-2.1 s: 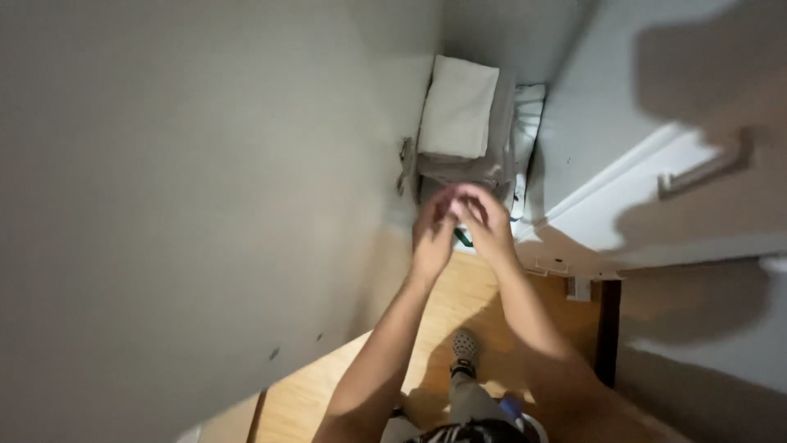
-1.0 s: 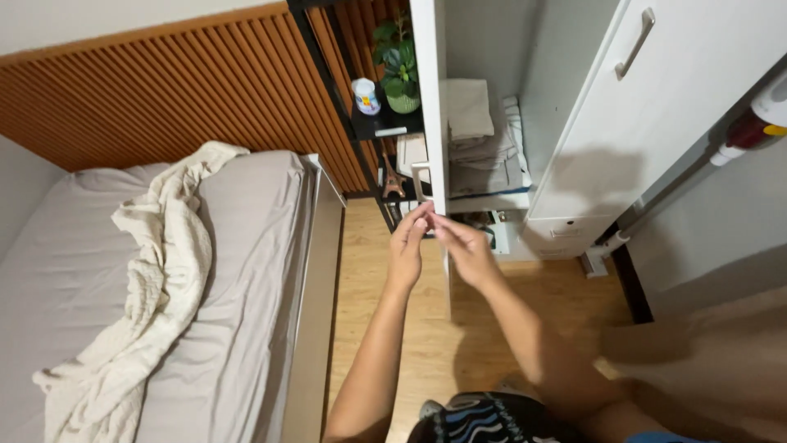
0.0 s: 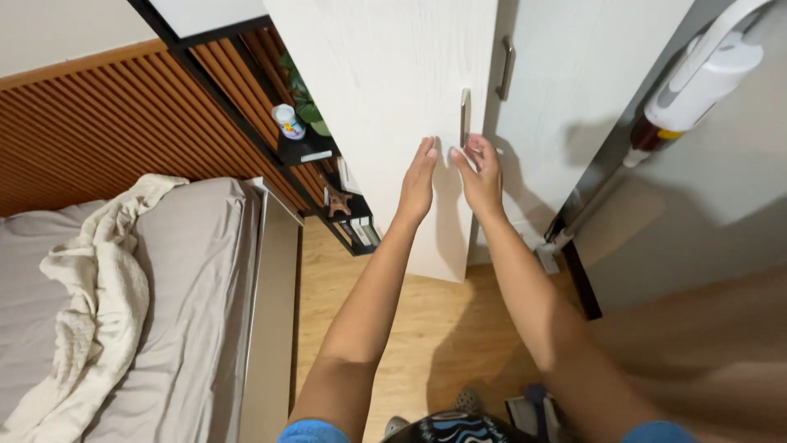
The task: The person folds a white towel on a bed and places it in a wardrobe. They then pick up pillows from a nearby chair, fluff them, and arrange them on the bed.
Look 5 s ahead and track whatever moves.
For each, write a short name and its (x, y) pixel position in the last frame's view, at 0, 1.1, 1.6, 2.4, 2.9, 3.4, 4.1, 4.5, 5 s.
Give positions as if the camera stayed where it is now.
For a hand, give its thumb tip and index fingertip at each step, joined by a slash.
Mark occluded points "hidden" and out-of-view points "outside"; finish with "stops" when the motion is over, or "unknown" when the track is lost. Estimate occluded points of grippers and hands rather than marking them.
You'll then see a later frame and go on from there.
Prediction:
white wardrobe door: (400, 111) (334, 217) stops
gray bed sheet: (166, 326) (166, 326) (166, 326) (166, 326) (166, 326) (166, 326) (194, 282) (188, 285) (181, 296)
left hand: (431, 150)/(432, 137) (268, 325)/(280, 307) outside/(113, 419) (49, 419)/(55, 410) (78, 307)/(82, 300) (140, 265)/(140, 259) (223, 223)/(211, 219) (230, 225)/(229, 225) (236, 233)/(232, 231)
right hand: (454, 151)/(472, 134) (296, 301)/(288, 294) (146, 374)/(144, 377) (54, 378)/(56, 386) (91, 271)/(96, 274) (152, 217)/(158, 223) (262, 195)/(266, 193) (262, 188)/(266, 192) (248, 204)/(261, 201)

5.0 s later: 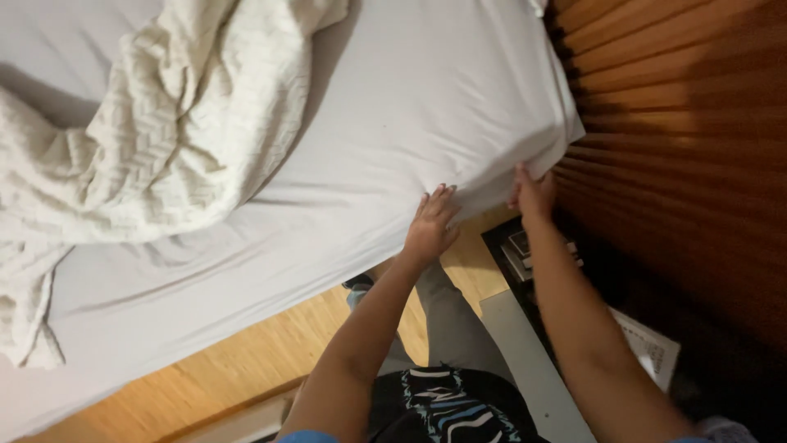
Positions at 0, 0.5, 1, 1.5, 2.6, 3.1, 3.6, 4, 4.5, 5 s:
cream knitted blanket: (160, 160) (160, 160) (160, 160) (160, 160) (248, 89) (205, 108) (33, 200) (59, 216) (78, 220) (99, 235)
gray bed sheet: (326, 154) (284, 203) outside stops
left hand: (458, 224)/(459, 205) (385, 238)/(381, 225) (334, 276)/(334, 265) (107, 331)/(110, 318) (157, 219)/(192, 207) (113, 250)/(135, 228) outside outside outside (163, 200)/(174, 195)
right hand: (523, 164)/(537, 169) (547, 161)/(554, 161) (348, 256)/(358, 226) (161, 325)/(147, 296) (272, 33)/(285, 9) outside outside outside outside (206, 153)/(202, 132)

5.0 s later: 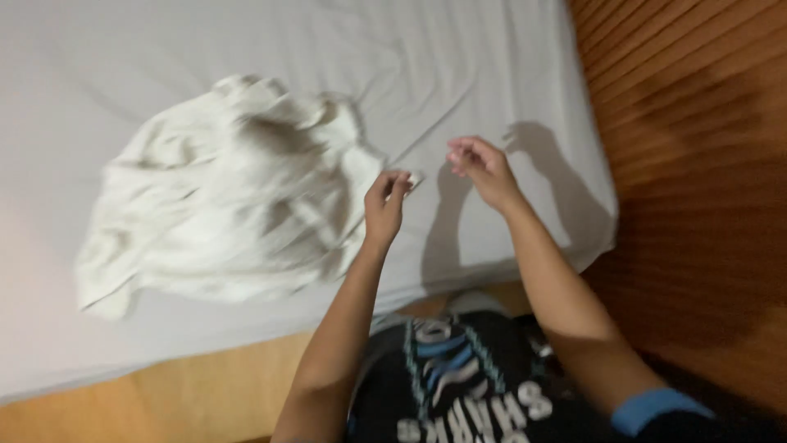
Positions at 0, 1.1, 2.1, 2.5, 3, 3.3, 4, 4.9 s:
cream knitted blanket: (234, 197) (234, 197) (234, 197) (234, 197) (234, 197) (234, 197) (234, 197) (200, 225)
gray bed sheet: (381, 86) (418, 116) (423, 118) (415, 123) (312, 51) stops
left hand: (405, 173)/(410, 173) (536, 167)/(524, 150) (532, 163)/(526, 157) (531, 165)/(524, 160) (502, 172)/(503, 169) (399, 226)/(399, 217) (213, 320)/(218, 310) (117, 323)/(110, 325)
right hand: (455, 153)/(452, 143) (586, 96)/(586, 101) (611, 125)/(611, 127) (591, 146)/(592, 147) (548, 136)/(563, 132) (412, 211)/(407, 216) (206, 270)/(197, 212) (139, 228)/(156, 236)

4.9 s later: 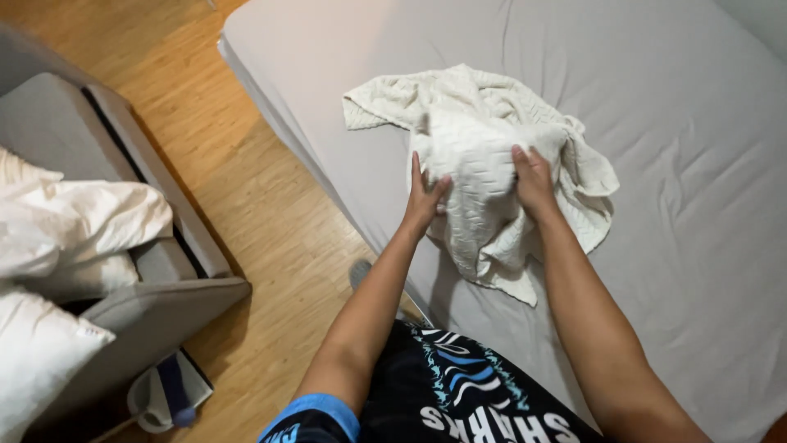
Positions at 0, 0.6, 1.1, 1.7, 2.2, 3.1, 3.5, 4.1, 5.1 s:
cream knitted blanket: (486, 166) (479, 148) (480, 144) (437, 77) outside outside outside hidden hidden
left hand: (453, 169)/(414, 150) (416, 118)/(396, 88) (412, 116)/(423, 112) outside outside (77, 131)/(83, 128) outside/(0, 163) outside outside
right hand: (513, 145)/(505, 156) (512, 137)/(544, 150) (531, 160)/(523, 176) (464, 76)/(457, 91) outside (94, 80)/(97, 106) outside outside outside

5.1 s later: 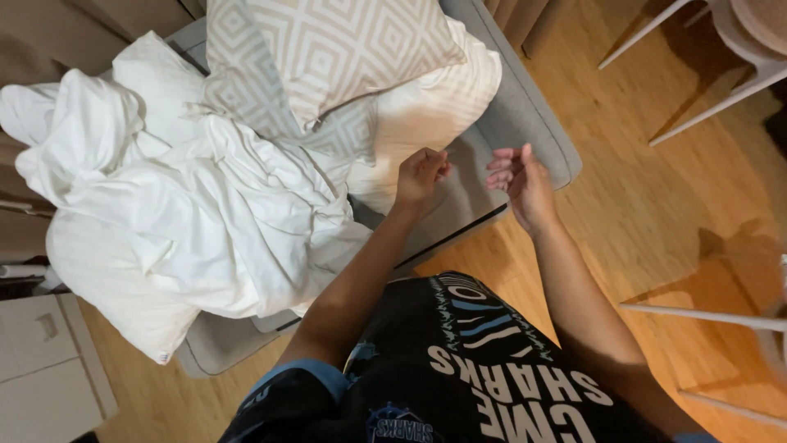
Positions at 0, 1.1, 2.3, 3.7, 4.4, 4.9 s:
white striped pillow: (424, 117) (424, 117) (482, 142) (519, 221) (502, 292) outside
diamond-patterned cushion: (357, 43) (357, 43) (359, 64) (425, 97) stops
left hand: (443, 154)/(442, 167) (449, 59)/(451, 57) (434, 68)/(420, 67) (528, 131)/(536, 110) (591, 245)/(558, 240) outside
right hand: (529, 148)/(497, 155) (497, 30)/(488, 42) (562, 52)/(570, 74) (603, 160)/(593, 185) (605, 330)/(582, 361) outside

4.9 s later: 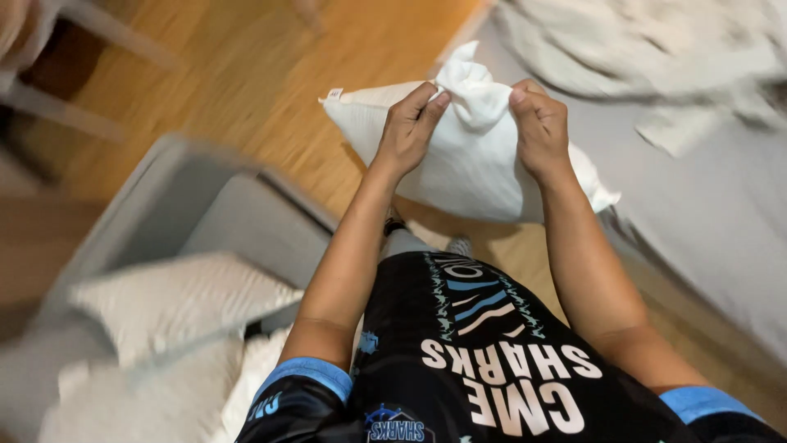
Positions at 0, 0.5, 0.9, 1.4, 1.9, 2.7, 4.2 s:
white striped pillow: (467, 154) (629, 215) (682, 290) outside outside outside outside
left hand: (443, 97)/(427, 118) (699, 173)/(658, 173) (750, 189)/(732, 204) outside outside outside outside
right hand: (515, 91)/(520, 127) (745, 220)/(728, 238) (786, 389)/(785, 401) outside outside outside outside

